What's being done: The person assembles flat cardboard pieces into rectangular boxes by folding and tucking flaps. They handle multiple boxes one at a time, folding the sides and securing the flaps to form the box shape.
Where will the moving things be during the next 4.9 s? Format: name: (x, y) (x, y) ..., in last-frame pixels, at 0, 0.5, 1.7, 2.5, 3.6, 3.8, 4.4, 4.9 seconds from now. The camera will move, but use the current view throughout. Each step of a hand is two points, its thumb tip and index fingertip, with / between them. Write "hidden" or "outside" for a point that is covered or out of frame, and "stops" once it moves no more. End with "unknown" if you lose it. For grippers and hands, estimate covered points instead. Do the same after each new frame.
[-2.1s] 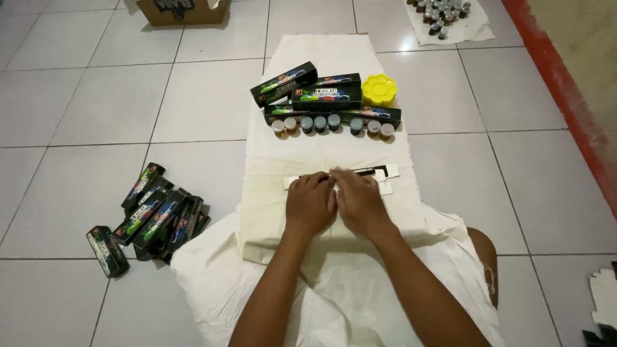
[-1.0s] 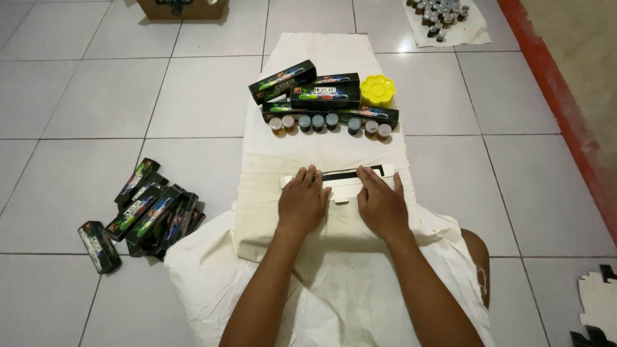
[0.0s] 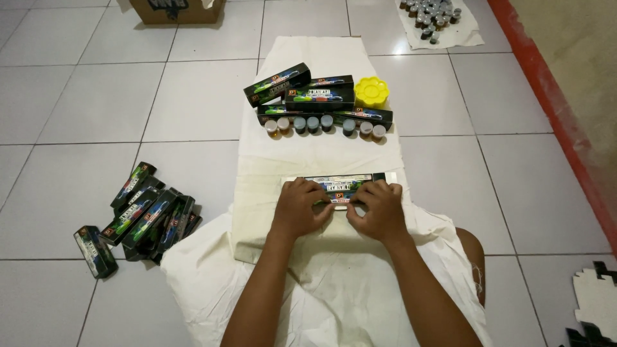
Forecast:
left hand: (332, 205)/(327, 202) (329, 203)/(327, 200) (310, 184)/(321, 174) (315, 190)/(321, 182) (316, 190)/(317, 185) (318, 189)/(319, 179) (318, 208)/(323, 199) (322, 201)/(321, 198)
right hand: (351, 203)/(352, 203) (353, 201)/(351, 199) (365, 179)/(361, 176) (329, 192)/(327, 176) (360, 189)/(351, 182) (359, 191)/(351, 183) (351, 205)/(351, 200) (353, 199)/(350, 199)

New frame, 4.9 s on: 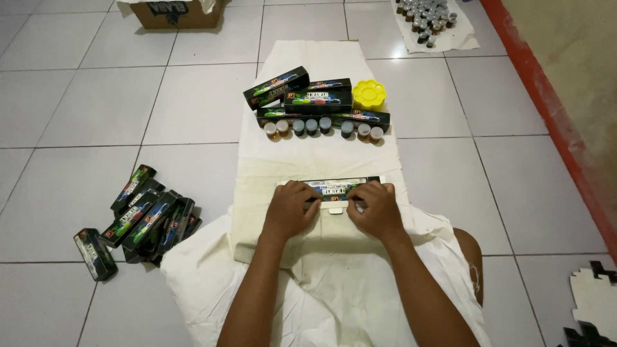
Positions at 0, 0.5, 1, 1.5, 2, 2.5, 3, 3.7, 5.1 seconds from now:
left hand: (320, 202)/(319, 199) (321, 202)/(319, 199) (320, 202)/(319, 201) (319, 194)/(320, 190) (306, 186)/(318, 175) (308, 189)/(318, 180) (318, 192)/(318, 185) (313, 188)/(310, 178) (315, 190)/(312, 191)
right hand: (351, 200)/(348, 200) (337, 198)/(343, 200) (356, 200)/(361, 198) (357, 195)/(360, 193) (366, 186)/(362, 170) (364, 189)/(352, 177) (362, 186)/(355, 176) (363, 189)/(358, 176) (328, 194)/(331, 193)

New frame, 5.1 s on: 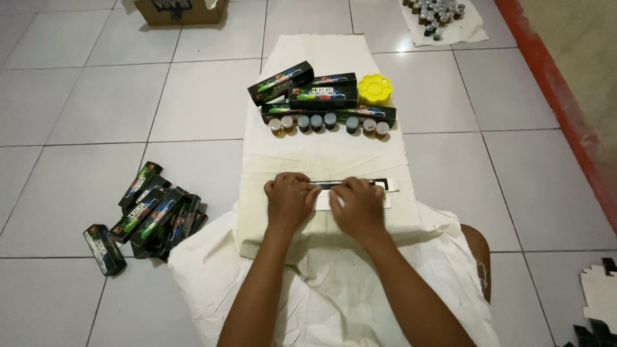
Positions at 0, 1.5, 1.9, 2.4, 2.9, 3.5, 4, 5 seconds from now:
left hand: (318, 189)/(315, 190) (319, 189)/(314, 191) (318, 193)/(317, 191) (318, 192)/(318, 190) (319, 194)/(318, 190) (321, 189)/(319, 186) (315, 187)/(318, 178) (315, 188)/(318, 186)
right hand: (331, 194)/(334, 192) (354, 202)/(359, 198) (363, 197)/(361, 195) (330, 196)/(332, 197) (370, 194)/(370, 192) (369, 187)/(370, 186) (375, 184)/(369, 168) (343, 186)/(339, 185)

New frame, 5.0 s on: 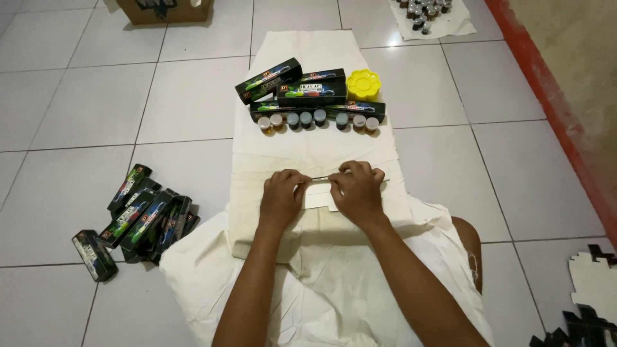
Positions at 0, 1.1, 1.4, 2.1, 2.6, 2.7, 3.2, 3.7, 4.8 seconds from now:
left hand: (307, 186)/(310, 183) (312, 188)/(310, 179) (309, 184)/(311, 182) (313, 191)/(308, 190) (313, 192)/(309, 191) (314, 192)/(309, 191) (313, 191)/(309, 190) (329, 195)/(309, 192) (299, 192)/(303, 185)
right hand: (335, 183)/(331, 182) (349, 186)/(349, 181) (346, 188)/(348, 174) (339, 199)/(343, 194) (343, 193)/(345, 193) (336, 194)/(337, 194) (348, 198)/(349, 198) (355, 196)/(356, 196) (350, 190)/(351, 190)

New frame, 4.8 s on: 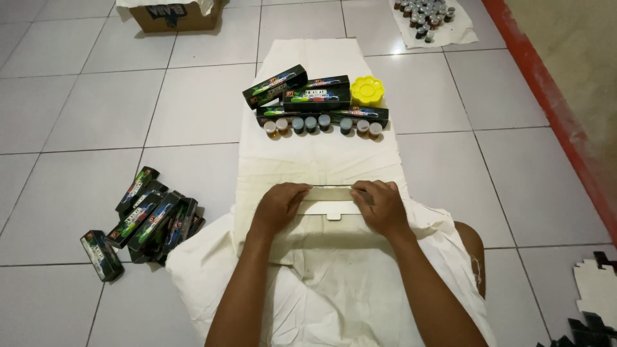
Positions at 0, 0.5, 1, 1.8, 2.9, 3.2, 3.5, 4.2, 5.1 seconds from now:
left hand: (303, 193)/(307, 187) (304, 190)/(308, 185) (300, 189)/(304, 184) (310, 196)/(307, 199) (324, 193)/(309, 190) (325, 192)/(320, 185) (324, 192)/(316, 190) (312, 202)/(311, 191) (330, 202)/(336, 191)
right hand: (354, 192)/(354, 192) (355, 185)/(351, 179) (359, 185)/(357, 185) (308, 197)/(312, 199) (350, 197)/(353, 193) (350, 198)/(351, 187) (345, 201)/(356, 183) (341, 211)/(340, 195) (351, 204)/(357, 184)

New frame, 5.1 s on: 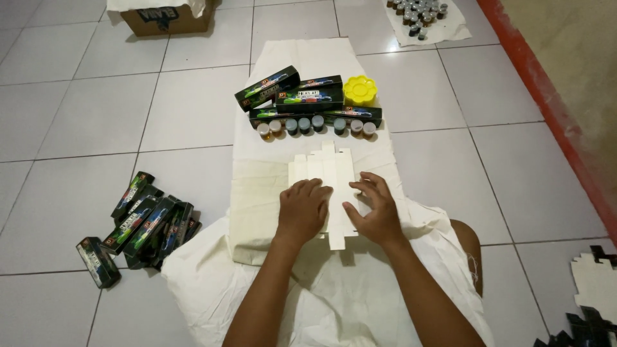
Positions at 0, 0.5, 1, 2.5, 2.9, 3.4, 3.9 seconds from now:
left hand: (324, 203)/(330, 192) (330, 204)/(330, 191) (328, 205)/(329, 191) (324, 203)/(324, 188) (317, 204)/(322, 187) (321, 206)/(314, 187) (306, 200)/(306, 175)
right hand: (345, 205)/(350, 184) (350, 194)/(363, 175) (352, 185)/(363, 169) (336, 173)/(337, 171) (329, 219)/(339, 197) (332, 219)/(338, 185) (324, 211)/(323, 202)

